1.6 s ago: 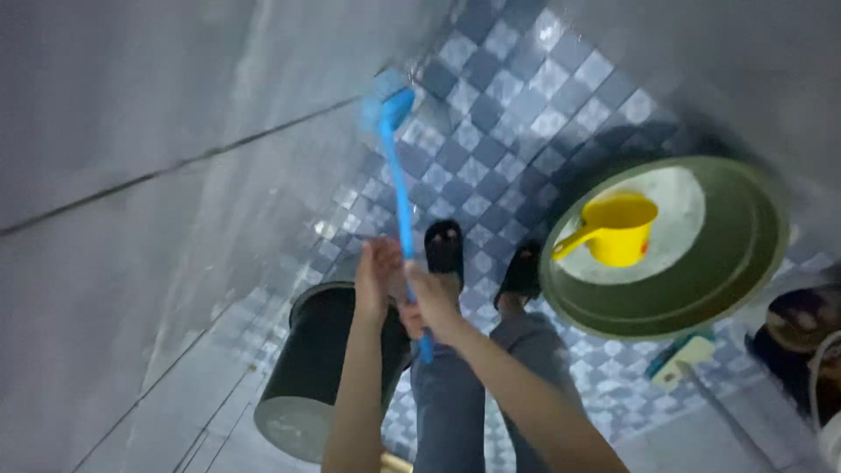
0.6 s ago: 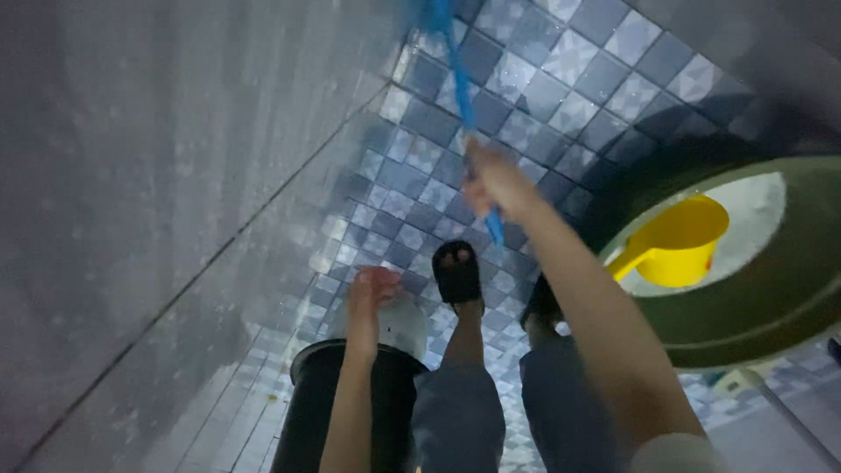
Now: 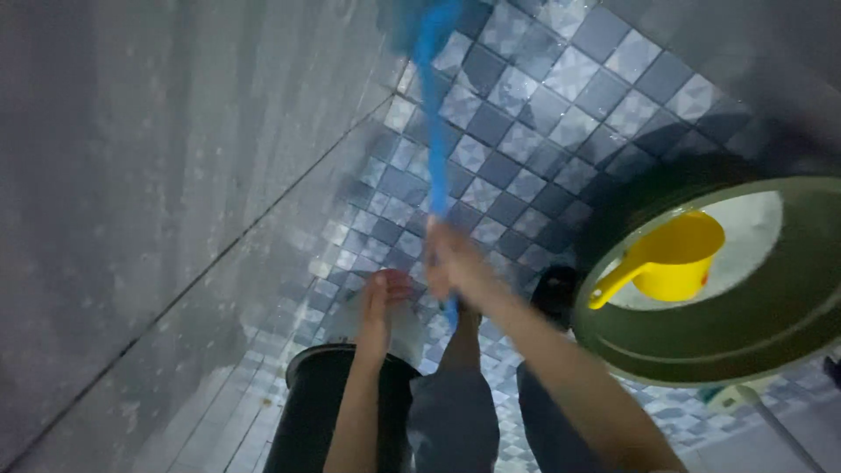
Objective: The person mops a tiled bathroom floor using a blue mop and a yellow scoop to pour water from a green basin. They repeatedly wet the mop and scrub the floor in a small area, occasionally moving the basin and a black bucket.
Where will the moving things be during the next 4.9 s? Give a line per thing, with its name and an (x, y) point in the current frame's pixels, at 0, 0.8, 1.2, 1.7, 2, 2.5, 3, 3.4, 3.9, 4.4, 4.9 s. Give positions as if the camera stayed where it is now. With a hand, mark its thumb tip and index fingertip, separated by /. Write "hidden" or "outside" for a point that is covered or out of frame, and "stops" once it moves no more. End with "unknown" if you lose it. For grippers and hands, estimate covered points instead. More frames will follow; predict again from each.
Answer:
blue long-handled scrub brush: (436, 145) (466, 98) (437, 165) (458, 129) (396, 248) (377, 272) (366, 294) (399, 255) (551, 149) (543, 244) (595, 205)
yellow plastic water scoop: (674, 258) (674, 258) (674, 258) (674, 258) (674, 258) (674, 258) (674, 258) (674, 258) (674, 258) (674, 258) (772, 138)
left hand: (380, 276)/(401, 273) (354, 291)/(368, 284) (338, 305)/(354, 296) (333, 311)/(351, 300) (336, 311)/(356, 302) (327, 305)/(348, 296) (296, 305)/(313, 294) (299, 314)/(320, 303) (518, 253)/(520, 247) (571, 272)/(559, 269) (608, 241)/(606, 225)
right hand: (436, 224)/(430, 247) (442, 182)/(436, 208) (427, 237)/(423, 262) (437, 214)/(429, 226) (400, 302)/(403, 329) (387, 316)/(388, 330) (373, 332)/(377, 358) (405, 296)/(410, 321) (574, 249)/(584, 257) (664, 219)/(679, 223) (699, 226)/(703, 225)

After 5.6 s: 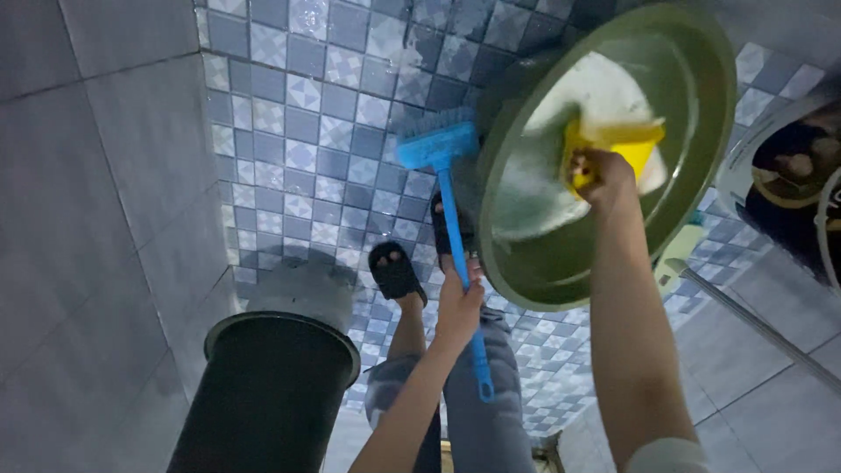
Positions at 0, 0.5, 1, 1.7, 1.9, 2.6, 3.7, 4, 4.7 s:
blue long-handled scrub brush: (456, 243) (447, 190) (351, 240) outside outside outside outside outside hidden
yellow plastic water scoop: (614, 151) (776, 114) outside hidden hidden hidden hidden hidden (824, 111)
left hand: (480, 284)/(477, 262) (459, 218)/(439, 201) (387, 263)/(393, 247) outside outside outside outside outside unknown
right hand: (590, 146)/(589, 147) (661, 188)/(653, 172) (754, 316)/(742, 281) unknown

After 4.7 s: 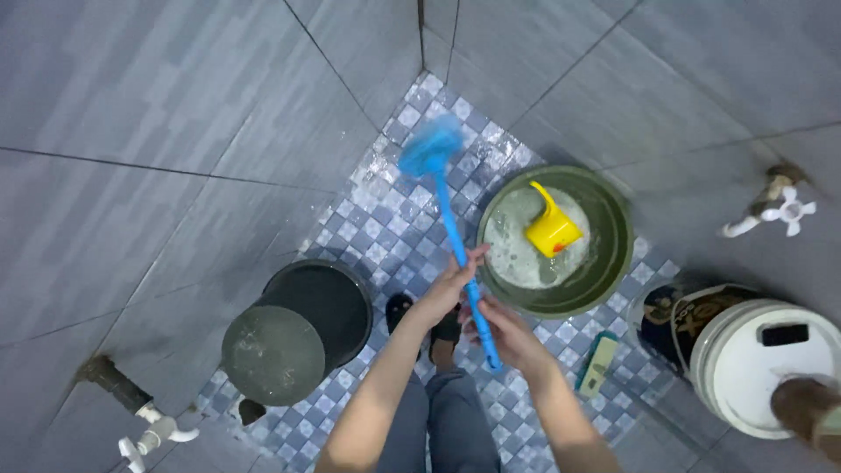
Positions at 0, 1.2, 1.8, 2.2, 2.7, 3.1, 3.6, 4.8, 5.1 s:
blue long-handled scrub brush: (453, 236) (439, 117) (432, 101) (478, 115) outside (508, 73) (510, 20) (507, 135) (480, 70)
left hand: (475, 262)/(487, 250) (372, 275)/(381, 271) (387, 271)/(393, 267) (383, 263)/(389, 260) (370, 273)/(377, 264) (369, 264)/(376, 264) (364, 268)/(374, 267) (358, 223)/(374, 227) (369, 246)/(381, 248)
right hand: (484, 303)/(469, 302) (451, 163)/(449, 153) (439, 159)/(437, 154) (484, 195)/(492, 193) (582, 59)/(584, 59) (528, 103)/(547, 120) (526, 81)/(528, 105) (513, 192)/(512, 200) (505, 142)/(497, 162)

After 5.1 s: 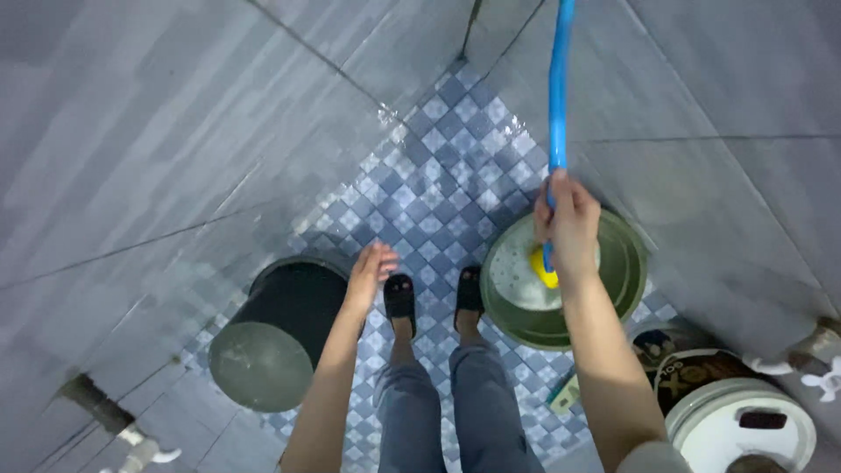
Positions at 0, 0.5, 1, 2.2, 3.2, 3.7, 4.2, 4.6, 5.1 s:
blue long-handled scrub brush: (557, 99) (618, 203) (619, 191) (536, 103) (531, 87) (535, 136) (512, 125) (510, 143) (546, 191)
left hand: (378, 250)/(389, 251) (398, 237)/(408, 239) (395, 243)/(402, 243) (400, 253)/(406, 246) (376, 262)/(384, 253) (384, 265)/(389, 255) (387, 267)/(391, 257) (396, 265)/(398, 254) (399, 260)/(404, 253)
right hand: (565, 186)/(551, 205) (612, 266)/(597, 277) (623, 264)/(613, 277) (550, 152)/(542, 174) (540, 158)/(536, 189) (545, 191)/(545, 206) (528, 170)/(523, 192) (527, 193)/(520, 216) (557, 257)/(549, 274)

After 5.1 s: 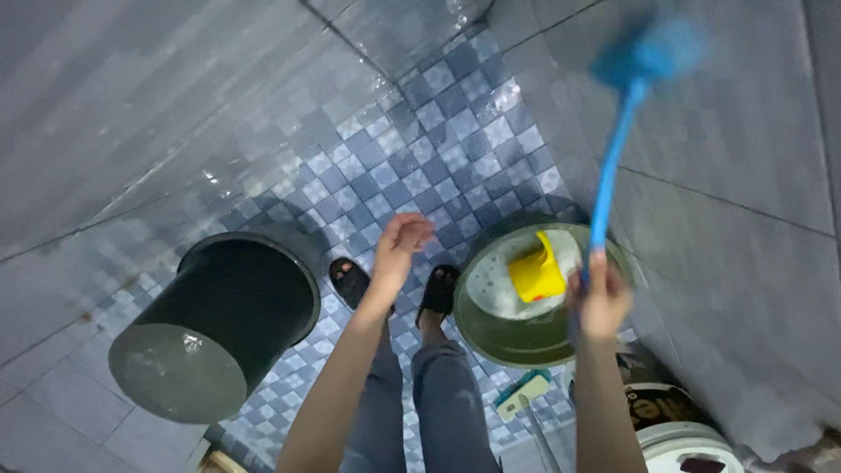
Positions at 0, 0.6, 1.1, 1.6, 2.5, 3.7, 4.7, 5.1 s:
blue long-handled scrub brush: (607, 177) (639, 131) (608, 145) (585, 87) (577, 191) (507, 173) (490, 156) (529, 180)
left hand: (416, 229)/(423, 221) (428, 236)/(436, 229) (452, 249)/(458, 238) (418, 232)/(431, 226) (414, 231)/(419, 221) (424, 240)/(427, 236) (395, 240)/(401, 236) (391, 235)/(398, 230)
right hand: (604, 257)/(588, 273) (629, 223)/(604, 239) (603, 224)/(585, 239) (588, 138)/(566, 168) (579, 238)/(567, 265) (508, 211)/(501, 225) (500, 198)/(493, 221) (534, 239)/(521, 254)

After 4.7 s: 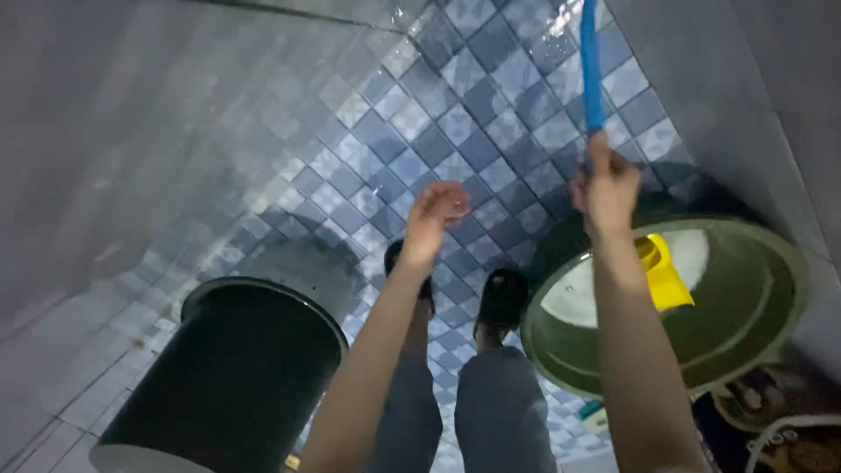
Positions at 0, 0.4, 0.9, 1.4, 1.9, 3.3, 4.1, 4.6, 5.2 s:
blue long-handled scrub brush: (591, 72) (653, 105) (603, 57) (663, 56) (737, 67) (508, 136) (519, 138) (593, 60) outside
left hand: (445, 192)/(453, 189) (441, 186)/(450, 179) (450, 166)/(456, 159) (444, 173)/(454, 167) (708, 121)/(702, 115) (520, 143)/(504, 158) (527, 160)/(512, 162) (599, 106)/(583, 113) outside
right hand: (600, 135)/(583, 169) (650, 195)/(624, 216) (609, 123)/(588, 156) (658, 141)/(628, 172) (709, 186)/(662, 207) (541, 222)/(526, 237) (555, 214)/(536, 228) (598, 169)/(582, 194) (678, 127)/(656, 143)

